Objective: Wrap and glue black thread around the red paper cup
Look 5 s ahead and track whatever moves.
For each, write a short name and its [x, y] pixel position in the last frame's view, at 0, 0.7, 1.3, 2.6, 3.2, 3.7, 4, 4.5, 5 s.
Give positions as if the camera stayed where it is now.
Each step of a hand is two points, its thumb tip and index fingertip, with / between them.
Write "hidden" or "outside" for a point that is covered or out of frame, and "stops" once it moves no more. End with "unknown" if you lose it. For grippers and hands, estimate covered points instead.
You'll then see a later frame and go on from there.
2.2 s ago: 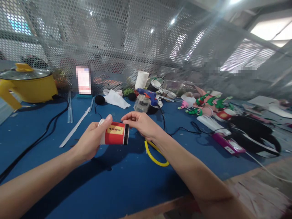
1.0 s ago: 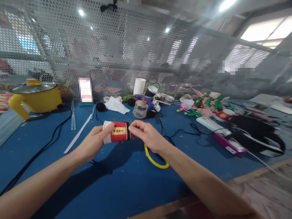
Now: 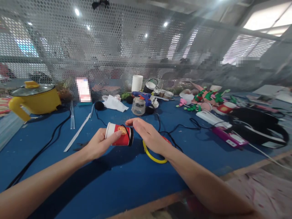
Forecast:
red paper cup: [120, 135] [120, 135] [118, 137] [111, 130] [108, 127] stops
blue hot glue gun: [144, 97] [144, 97] [144, 97] [145, 108] [142, 130] [141, 133] stops
black thread: [130, 134] [131, 134] [127, 138] [120, 129] [117, 126] stops
left hand: [123, 131]/[120, 142] [123, 135]/[123, 141] [126, 132]/[124, 137] [116, 126]/[107, 135] [113, 122]/[108, 130] [112, 121]/[106, 129] [112, 122]/[107, 130] [112, 122]/[106, 130] [112, 123]/[105, 131]
right hand: [134, 120]/[127, 123] [124, 144]/[125, 124] [123, 149]/[117, 130] [141, 119]/[138, 117] [137, 136]/[136, 135] [137, 139]/[142, 141] [137, 140]/[143, 143] stops

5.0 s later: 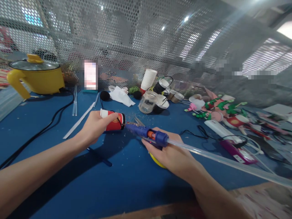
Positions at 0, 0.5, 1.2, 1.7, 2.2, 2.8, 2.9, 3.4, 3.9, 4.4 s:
right hand: [145, 140]/[150, 143] [144, 139]/[149, 142] [148, 138]/[146, 138] [146, 140]/[146, 140] [148, 139]/[147, 139] [145, 139]/[149, 141] [145, 140]/[148, 142] stops

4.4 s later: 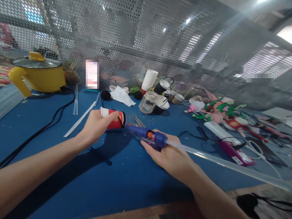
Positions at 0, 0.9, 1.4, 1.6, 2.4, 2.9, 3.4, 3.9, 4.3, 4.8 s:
blue hot glue gun: [148, 135] [154, 130] [154, 130] [154, 130] [153, 129] stops
left hand: [119, 115]/[112, 122] [121, 116]/[112, 125] [121, 117]/[112, 126] [122, 117]/[114, 126] [121, 119]/[116, 125] [121, 120]/[116, 124] [122, 124]/[118, 127] [123, 126]/[117, 132] [122, 124]/[117, 128] [122, 123]/[117, 127]
right hand: [143, 141]/[147, 142] [147, 136]/[147, 137] [148, 135]/[146, 136] [149, 134]/[146, 136] stops

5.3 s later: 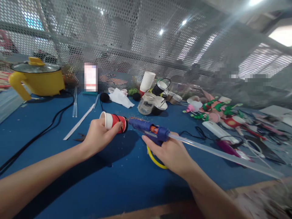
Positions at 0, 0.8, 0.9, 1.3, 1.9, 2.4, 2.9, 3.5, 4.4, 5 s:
blue hot glue gun: [151, 130] [150, 130] [150, 130] [149, 132] [153, 128] [153, 121] [159, 91] [153, 96] stops
left hand: [121, 124]/[114, 130] [120, 122]/[114, 130] [120, 122]/[113, 130] [120, 120]/[108, 130] [120, 128]/[116, 133] [119, 122]/[115, 127] [119, 117]/[109, 127] [118, 116]/[110, 125] [127, 123]/[122, 129] [125, 120]/[120, 124]
right hand: [146, 134]/[143, 135] [146, 135]/[144, 136] [146, 135]/[144, 136] [145, 137]/[143, 137] [147, 135]/[144, 136] [145, 132]/[147, 136] [155, 93]/[155, 96] [155, 93]/[156, 99] [127, 110]/[130, 111] [132, 107]/[131, 104]

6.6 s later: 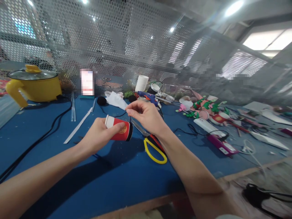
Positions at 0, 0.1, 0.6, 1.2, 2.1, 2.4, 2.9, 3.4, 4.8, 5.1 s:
red paper cup: [119, 129] [119, 129] [119, 128] [113, 122] [118, 122] [114, 123] [117, 125] [113, 122] [110, 117] [108, 116]
blue hot glue gun: [148, 97] [148, 97] [148, 97] [148, 97] [148, 97] [148, 97] [148, 97] [148, 97] [150, 122] [146, 125]
black thread: [130, 127] [131, 127] [131, 127] [123, 119] [130, 122] [127, 123] [122, 121] [125, 124] [120, 120] [118, 117]
left hand: [126, 124]/[116, 133] [126, 125]/[118, 133] [126, 126]/[122, 132] [116, 110]/[117, 116] [124, 119]/[124, 124] [121, 117]/[122, 122] [126, 129]/[124, 131] [121, 119]/[119, 125] [115, 116]/[108, 125] [113, 114]/[106, 123]
right hand: [127, 111]/[126, 110] [126, 112]/[125, 111] [125, 114]/[124, 114] [129, 114]/[128, 118] [131, 120]/[133, 124] [134, 119]/[132, 125] [131, 125]/[122, 114] [157, 94]/[153, 93] [141, 130]/[144, 135] [141, 134]/[137, 133]

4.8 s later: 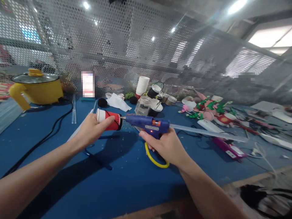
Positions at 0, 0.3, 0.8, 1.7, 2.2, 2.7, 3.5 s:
blue hot glue gun: [150, 125] [146, 128] [146, 130] [149, 126] [149, 127] [147, 129] [146, 132]
left hand: [115, 118]/[107, 128] [112, 116]/[105, 125] [113, 117]/[105, 128] [117, 127]/[111, 135] [117, 125]/[108, 134] [117, 122]/[110, 131] [115, 120]/[106, 129]
right hand: [142, 132]/[144, 138] [141, 137]/[137, 136] [142, 135]/[139, 137] [145, 136]/[139, 133] [144, 133]/[140, 134] [144, 134]/[141, 136] [143, 137]/[141, 137]

